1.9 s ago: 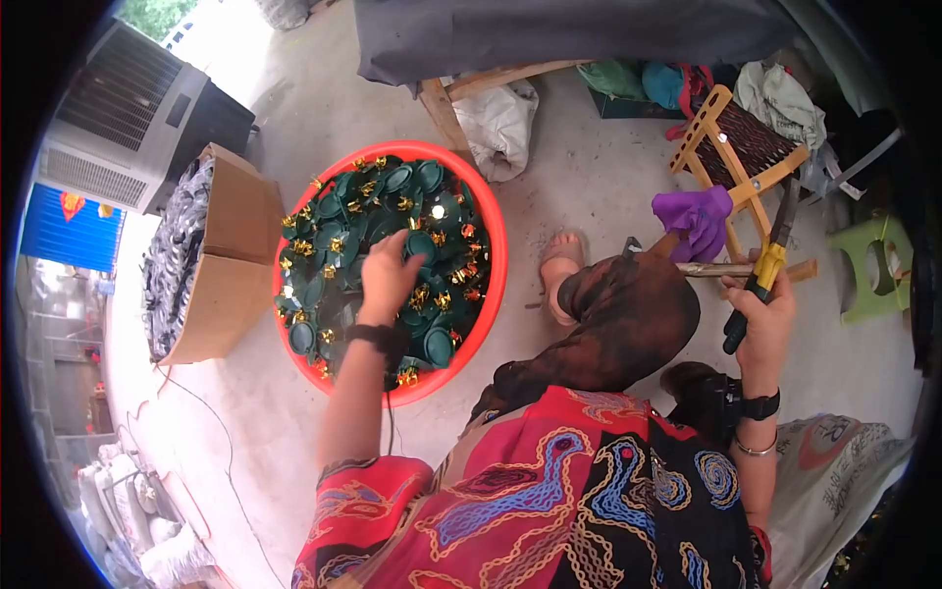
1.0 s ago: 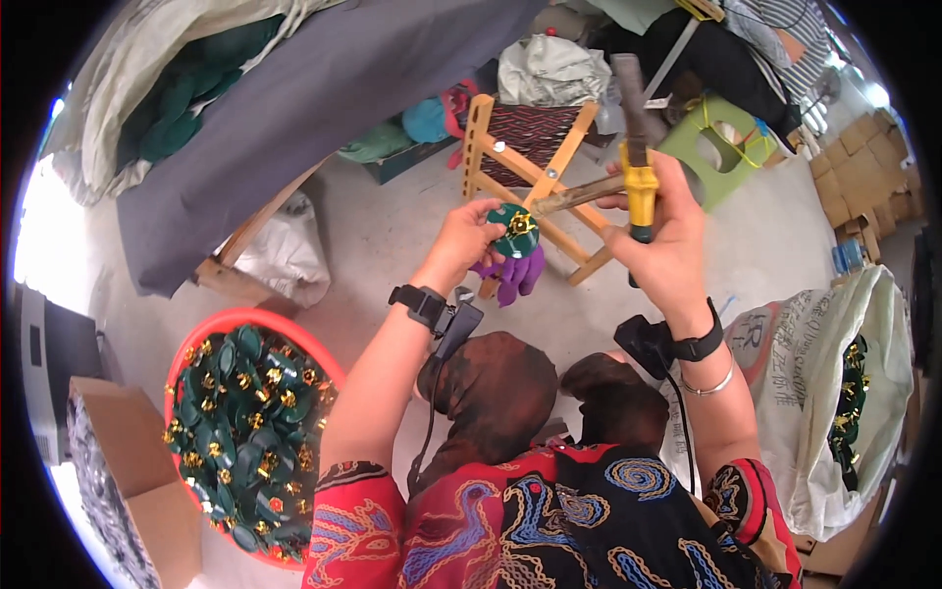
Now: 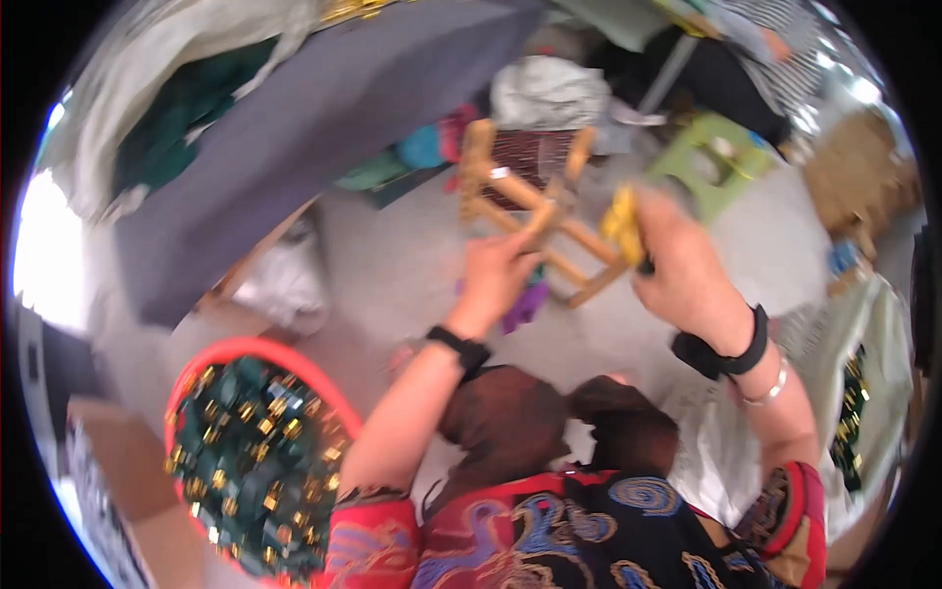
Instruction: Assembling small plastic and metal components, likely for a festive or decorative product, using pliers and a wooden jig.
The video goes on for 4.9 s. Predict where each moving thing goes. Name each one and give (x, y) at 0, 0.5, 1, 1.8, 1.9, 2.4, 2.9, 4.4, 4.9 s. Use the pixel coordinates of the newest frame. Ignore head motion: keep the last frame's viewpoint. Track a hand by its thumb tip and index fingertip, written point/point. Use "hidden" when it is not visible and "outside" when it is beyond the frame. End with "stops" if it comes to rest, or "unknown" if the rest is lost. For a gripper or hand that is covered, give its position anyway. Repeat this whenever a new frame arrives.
yellow-handled pliers: (623, 224) (570, 222) (710, 296) (647, 294) (648, 300) (649, 302) (662, 305) (616, 316) (626, 295)
wooden stick: (539, 224) (550, 235) (643, 316) (599, 337) (600, 342) (603, 350) (610, 341) (584, 348) (585, 331)
green disc with gold cup: (536, 272) (550, 241) (564, 206) hidden hidden hidden hidden hidden hidden
left hand: (540, 258)/(536, 247) (549, 256)/(542, 247) (556, 202)/(549, 191) (584, 278)/(578, 224) (323, 343)/(295, 316) (261, 489)/(252, 489) (252, 426)/(250, 417) (271, 397)/(256, 383) (292, 465)/(277, 459)
right hand: (651, 259)/(634, 204) (571, 264)/(562, 204) (676, 328)/(689, 287) (624, 332)/(633, 298) (627, 339)/(638, 299) (626, 347)/(632, 307) (637, 343)/(639, 309) (600, 349)/(614, 310) (604, 334)/(609, 298)

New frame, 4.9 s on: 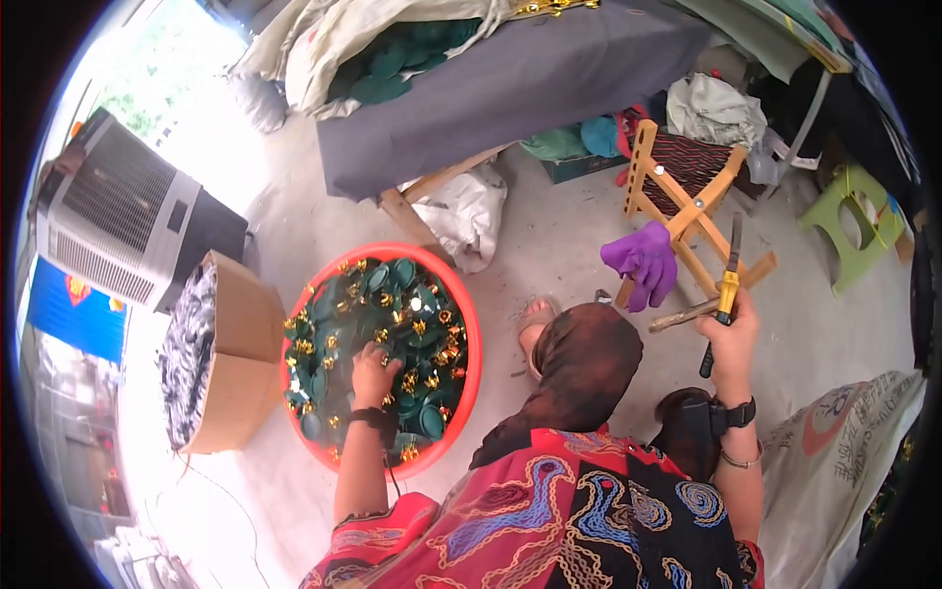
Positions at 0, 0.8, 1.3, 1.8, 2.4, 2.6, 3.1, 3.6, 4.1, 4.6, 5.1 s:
yellow-handled pliers: (727, 292) (747, 273) (702, 197) (679, 190) (717, 178) (678, 194) (709, 239) (734, 282) (721, 282) (763, 222) (665, 204)
wooden stick: (684, 315) (695, 272) (670, 210) (663, 214) (672, 210) (674, 223) (678, 257) (680, 295) (666, 299) (706, 217) (691, 224)
green disc with gold cup: hidden (531, 254) (650, 240) (661, 248) (657, 245) (727, 266) hidden hidden hidden hidden hidden
green disc with gold cup: hidden hidden hidden hidden hidden hidden hidden hidden hidden (648, 234) (661, 253)
left hand: (396, 366)/(385, 356) (520, 255)/(529, 246) (642, 233)/(643, 234) (661, 242)/(660, 229) (654, 239)/(650, 233) (654, 249)/(658, 236) unknown
right hand: (700, 322)/(713, 291) (714, 294)/(738, 248) (692, 230)/(702, 182) (687, 224)/(684, 173) (713, 215)/(717, 170) (677, 225)/(691, 185) (697, 287)/(728, 271) (708, 308)/(720, 269) (695, 310)/(708, 277) (732, 252)/(753, 193) (679, 233)/(677, 184)

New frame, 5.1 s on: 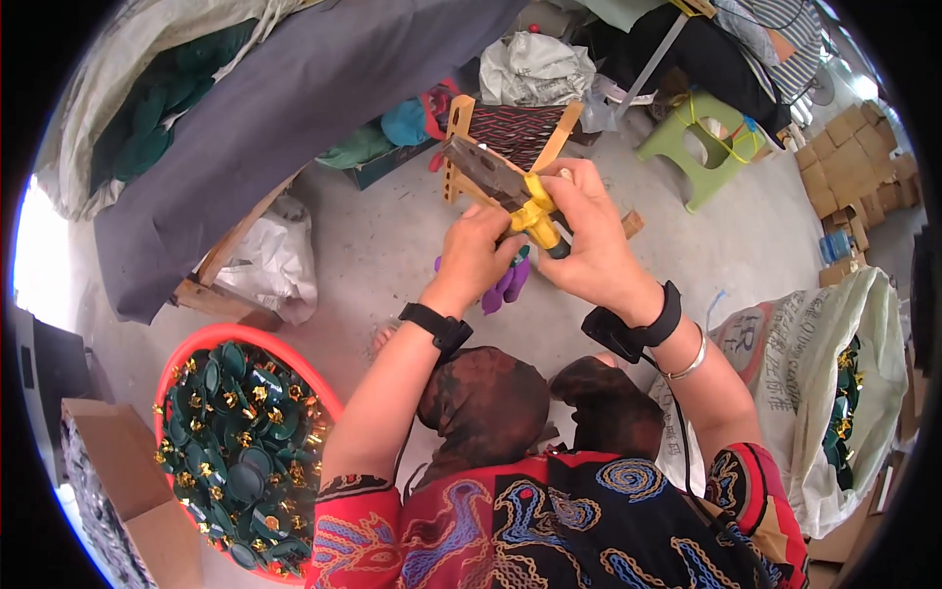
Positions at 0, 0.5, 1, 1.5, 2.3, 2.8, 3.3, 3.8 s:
yellow-handled pliers: (528, 211) (617, 216) (639, 200) (625, 230) (604, 273) (604, 285) (661, 238) (541, 212)
wooden stick: (560, 222) (539, 221) (577, 207) (560, 249) (536, 306) (540, 316) (586, 243) (512, 226)
green disc with gold cup: (521, 253) (518, 262) (496, 240) (895, 345) hidden hidden hidden hidden
green disc with gold cup: hidden hidden hidden hidden hidden hidden (480, 227) (508, 239)
left hand: (517, 245)/(518, 219) (518, 250)/(512, 239) (489, 236)/(488, 203) (907, 305)/(897, 278) (248, 476)/(232, 469) (233, 479)/(227, 480) (461, 249)/(488, 222) (494, 265)/(516, 247)
right hand: (551, 241)/(543, 184) (637, 254)/(623, 199) (603, 235)/(622, 184) (559, 293)/(574, 268) (585, 312)/(582, 263) (580, 325)/(582, 282) (620, 272)/(635, 225) (560, 241)/(558, 184)

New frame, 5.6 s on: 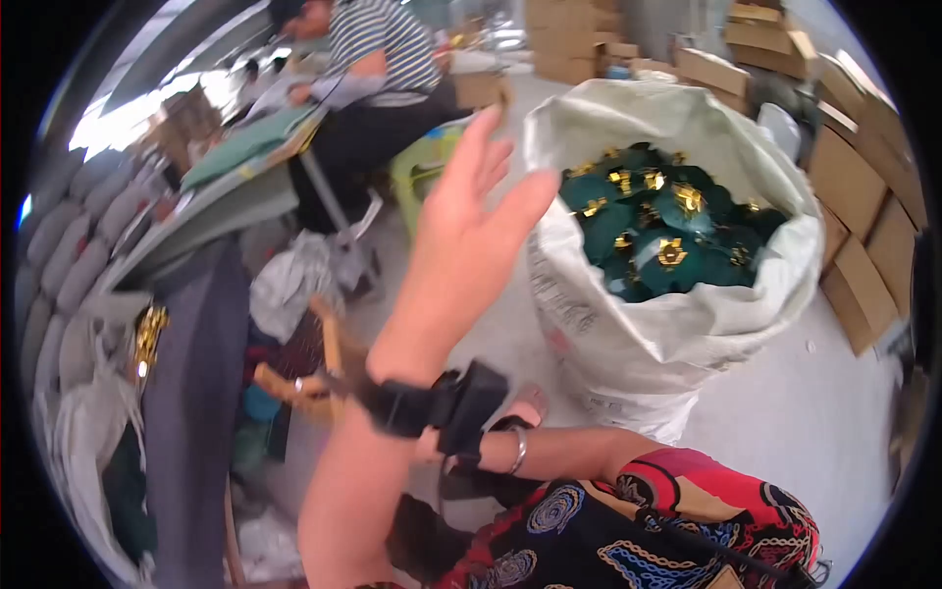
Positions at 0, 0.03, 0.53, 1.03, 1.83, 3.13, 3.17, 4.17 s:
yellow-handled pliers: hidden hidden (384, 380) (389, 390) (308, 390) (285, 431) (285, 422) (406, 371)
wooden stick: hidden hidden (381, 427) (391, 433) (304, 413) hidden hidden (388, 417)
left hand: (527, 184)/(486, 129) (499, 212)/(456, 152) outside outside (339, 417)/(339, 420) (344, 424)/(326, 408) (341, 428)/(324, 413) (257, 485)/(248, 472)
right hand: (386, 447)/(375, 419) (378, 453)/(369, 422) (390, 413)/(372, 386) (401, 422)/(378, 391) (324, 411)/(294, 381) (315, 438)/(292, 418) (318, 431)/(297, 408) (397, 405)/(388, 371)

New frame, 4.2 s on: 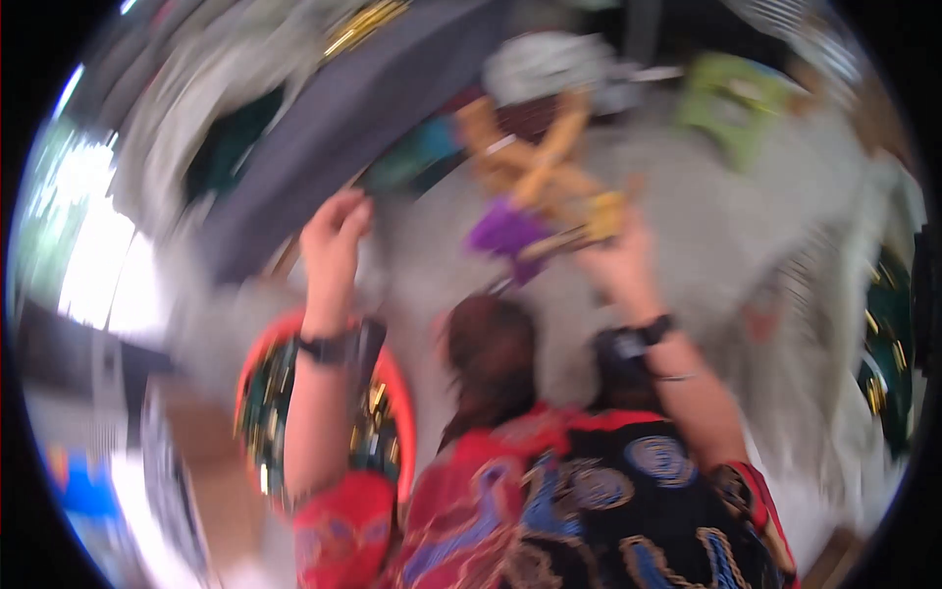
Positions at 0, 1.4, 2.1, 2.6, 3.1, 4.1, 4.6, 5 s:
yellow-handled pliers: (603, 216) (573, 175) (465, 176) (539, 158) (520, 160) (596, 207) (549, 224) (578, 209)
wooden stick: (552, 243) (527, 184) (511, 181) (503, 179) (487, 189) (552, 240) (517, 265) (532, 245)
green disc with gold cup: hidden (483, 217) (505, 218) (505, 217) (496, 220) hidden hidden hidden
green disc with gold cup: hidden hidden hidden hidden hidden hidden (311, 428) (332, 341)
left hand: (366, 217)/(365, 201) (474, 211)/(479, 217) (501, 214)/(496, 201) (498, 211)/(495, 202) (485, 219)/(484, 204) (280, 318)/(271, 306) (329, 435)/(319, 437) (321, 352)/(320, 344)
right hand: (571, 240)/(586, 203) (556, 205)/(556, 155) (493, 196)/(472, 157) (561, 187)/(551, 150) (514, 196)/(525, 155) (570, 235)/(580, 192) (541, 261)/(537, 227) (562, 243)/(565, 204)

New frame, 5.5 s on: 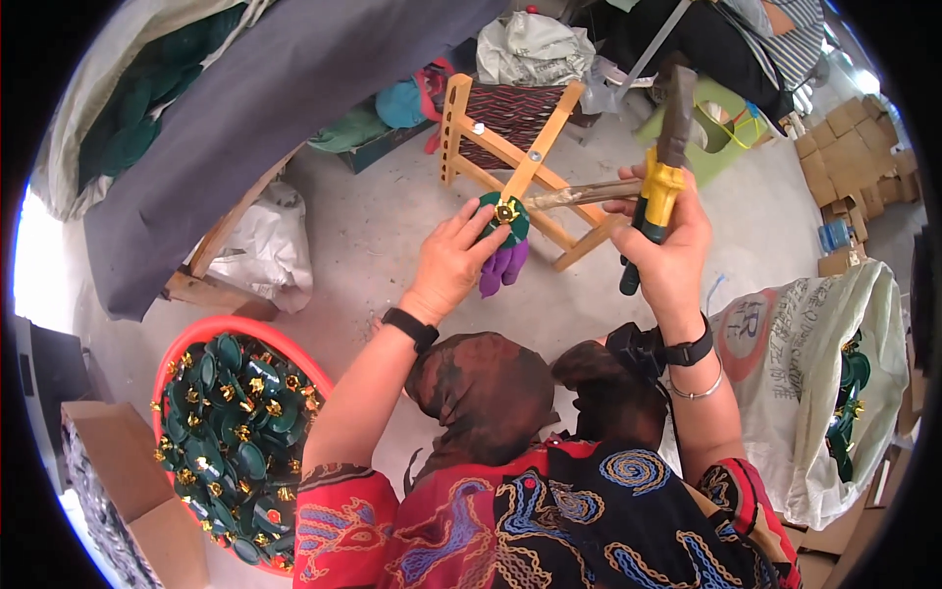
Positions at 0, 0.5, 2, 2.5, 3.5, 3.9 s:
yellow-handled pliers: (661, 183) (527, 168) hidden (638, 264) (645, 184) (564, 176)
wooden stick: (586, 193) (510, 201) hidden (565, 289) (564, 193) (525, 200)
green disc with gold cup: (503, 218) (504, 214) (900, 381) hidden hidden hidden
left hand: (481, 242)/(507, 224) (511, 223)/(506, 204) (909, 367)/(907, 321) (233, 332)/(228, 312) (471, 205)/(468, 208) (486, 206)/(478, 208)
right hand: (620, 221)/(635, 165) (546, 214)/(542, 156) (574, 281)/(589, 259) (605, 303)/(608, 256) (617, 234)/(628, 157) (572, 217)/(568, 156)

